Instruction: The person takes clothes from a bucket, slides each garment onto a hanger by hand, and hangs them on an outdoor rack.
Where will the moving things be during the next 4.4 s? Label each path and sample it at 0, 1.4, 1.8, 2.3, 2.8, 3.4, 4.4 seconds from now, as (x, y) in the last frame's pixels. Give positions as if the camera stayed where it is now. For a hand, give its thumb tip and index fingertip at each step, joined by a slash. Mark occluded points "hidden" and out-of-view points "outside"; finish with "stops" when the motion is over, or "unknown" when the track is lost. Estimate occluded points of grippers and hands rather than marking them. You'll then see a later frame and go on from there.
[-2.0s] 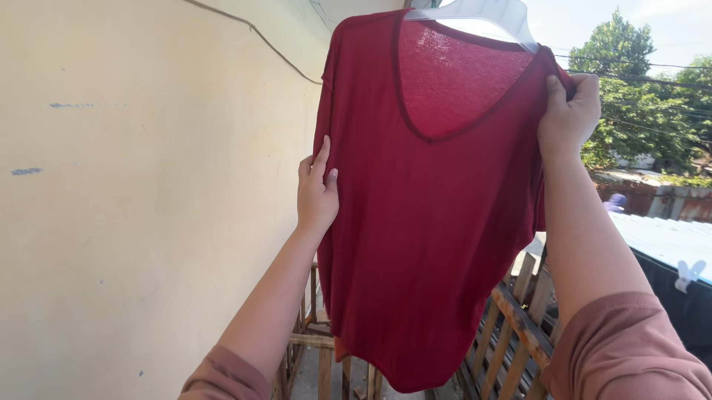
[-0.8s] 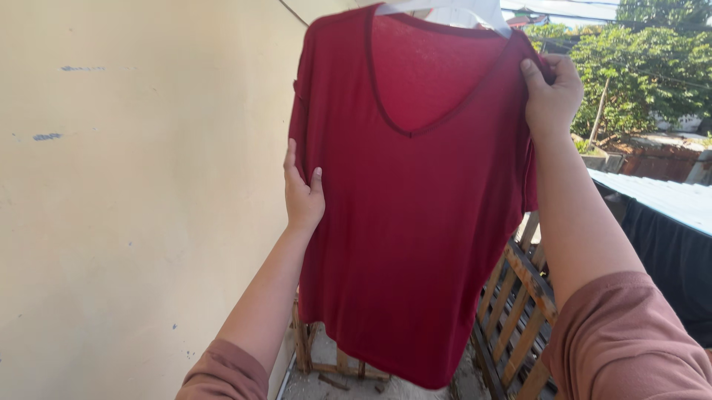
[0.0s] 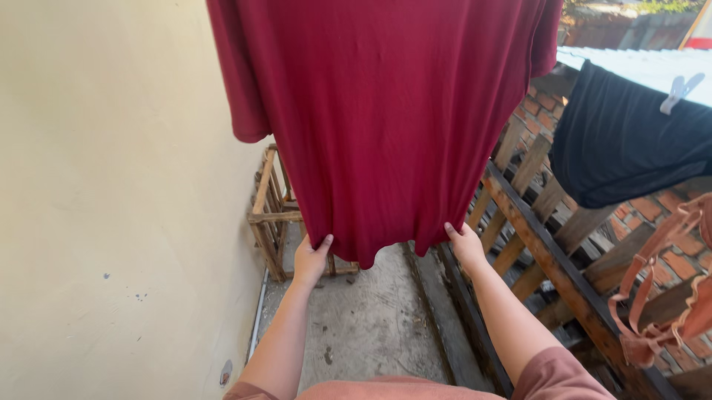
red V-neck shirt: (384, 94) (407, 218) hidden hidden hidden hidden hidden
left hand: (332, 232)/(326, 224) outside outside outside unknown
right hand: (444, 224)/(443, 221) outside outside unknown

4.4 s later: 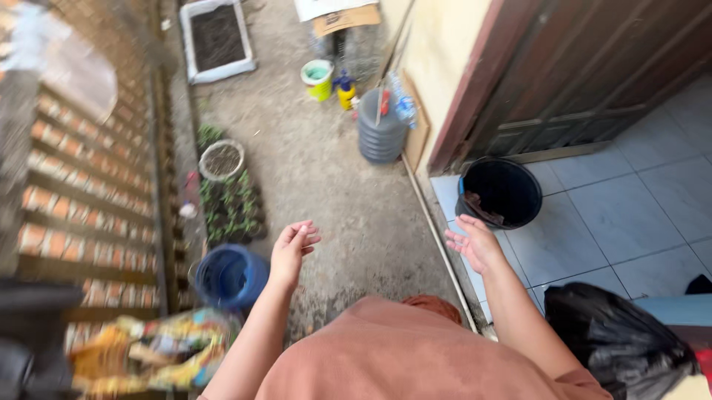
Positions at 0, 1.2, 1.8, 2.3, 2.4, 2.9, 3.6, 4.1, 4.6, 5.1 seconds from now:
black garment: hidden hidden (492, 176) (492, 176) (492, 176) (495, 175) (508, 207) (530, 181) (530, 181) hidden
peach garment: hidden (472, 206) (472, 206) (472, 206) (472, 206) (472, 206) (472, 206) (472, 206) (462, 214) (494, 209)
left hand: (303, 227)/(309, 223) (404, 111)/(408, 116) (473, 106)/(475, 110) (485, 186)/(480, 187) (489, 194)/(485, 191) (495, 187)/(502, 178) (501, 177)/(501, 185) (487, 170)/(491, 170) (484, 181)/(490, 180) (515, 198)/(517, 204)
right hand: (461, 217)/(460, 212) (508, 172)/(506, 176) (517, 180)/(511, 185) (529, 207)/(520, 212) (531, 206)/(524, 210) (529, 220)/(524, 224) (524, 199)/(521, 201) (526, 197)/(523, 204) (516, 198)/(512, 205) (533, 190)/(513, 191)

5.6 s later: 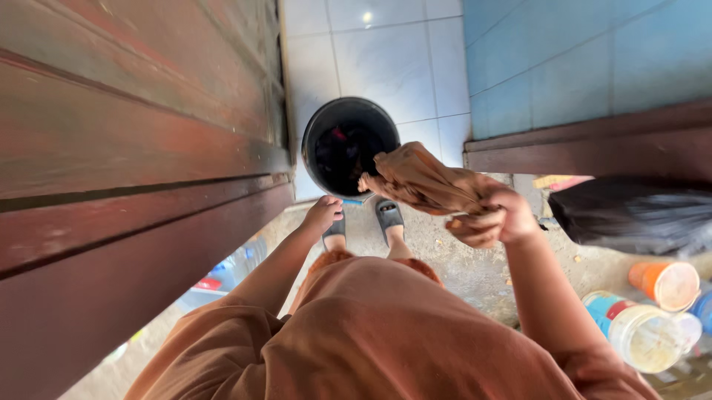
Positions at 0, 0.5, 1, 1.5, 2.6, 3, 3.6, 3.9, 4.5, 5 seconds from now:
peach garment: (434, 187) (503, 220) (531, 293) (604, 364) outside outside outside (698, 390) (665, 385) (643, 361)
left hand: (340, 203)/(338, 202) (420, 259)/(429, 193) (607, 308)/(605, 312) (540, 386)/(602, 318) outside outside outside outside outside outside
right hand: (483, 200)/(451, 208) (576, 311)/(586, 259) outside outside outside outside outside outside outside outside

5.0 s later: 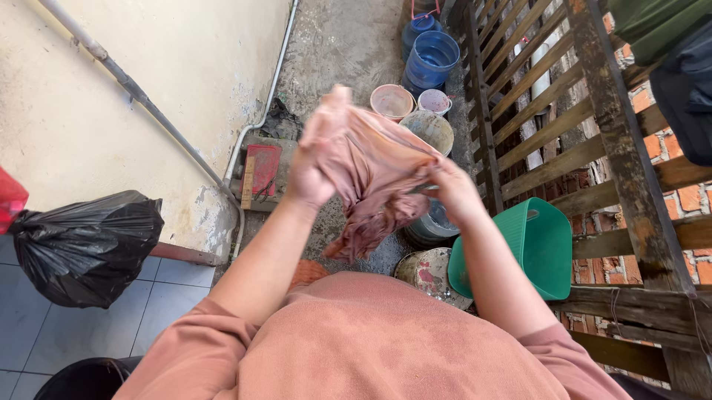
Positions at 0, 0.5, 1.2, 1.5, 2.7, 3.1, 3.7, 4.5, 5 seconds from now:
peach garment: (373, 178) (366, 108) (372, 45) outside outside outside outside outside outside
left hand: (326, 139)/(336, 95) (321, 74)/(299, 58) outside outside outside outside outside outside outside
right hand: (429, 167)/(419, 163) (409, 63)/(422, 40) (426, 18)/(421, 14) outside outside outside outside outside outside

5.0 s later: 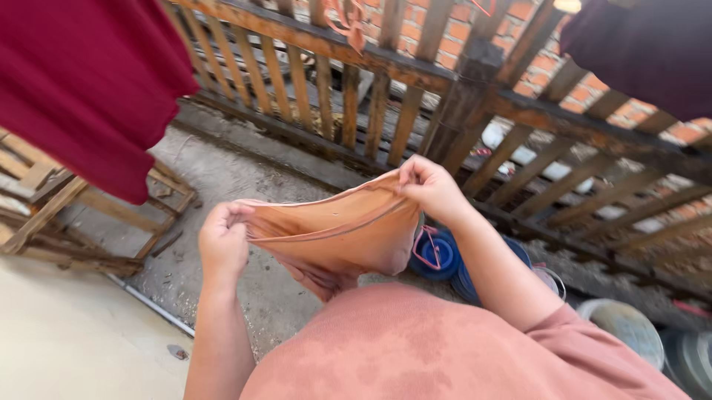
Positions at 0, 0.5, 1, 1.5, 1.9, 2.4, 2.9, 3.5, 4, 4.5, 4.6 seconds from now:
peach garment: (334, 233) (362, 214) (387, 171) (385, 157) (386, 117) (402, 97) (498, 92) (536, 47) outside (695, 106) (695, 106)
dark purple garment: (645, 56) (645, 56) (645, 56) (645, 56) outside (581, 15) (636, 96) (521, 201) (562, 139) (541, 153) (541, 145)
left hand: (240, 227)/(247, 211) (312, 168)/(309, 157) (374, 169)/(352, 109) (379, 93)/(379, 62) (373, 53)/(374, 14) (395, 2)/outside outside outside outside outside outside
right hand: (401, 190)/(404, 183) (383, 196)/(394, 152) (388, 110)/(386, 94) (610, 41)/(619, 55) outside (549, 119)/(575, 83) (515, 195)/(523, 207) (587, 122)/(592, 114) (605, 86)/(615, 73) (596, 63)/(594, 57) (597, 47)/(596, 42)

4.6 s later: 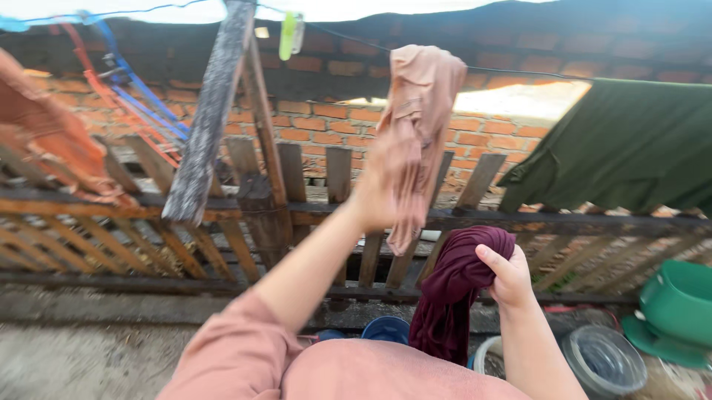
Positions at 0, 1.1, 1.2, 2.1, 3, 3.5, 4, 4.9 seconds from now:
dark purple garment: (456, 283) outside outside outside outside outside outside outside
dark grey hanger: hidden hidden hidden hidden (318, 140) (323, 128) (354, 127) (395, 342)
left hand: (429, 218)/(417, 150) outside outside outside (217, 392)/(190, 370) (218, 382)/(192, 361) (222, 378)/(200, 356) outside/(253, 389)
right hand: (480, 247)/(474, 238) (448, 390)/(433, 341) outside/(414, 381) (333, 337)/(329, 333) (366, 162)/(372, 155) (379, 145)/(380, 134) (404, 150)/(407, 143) (472, 337)/(469, 333)

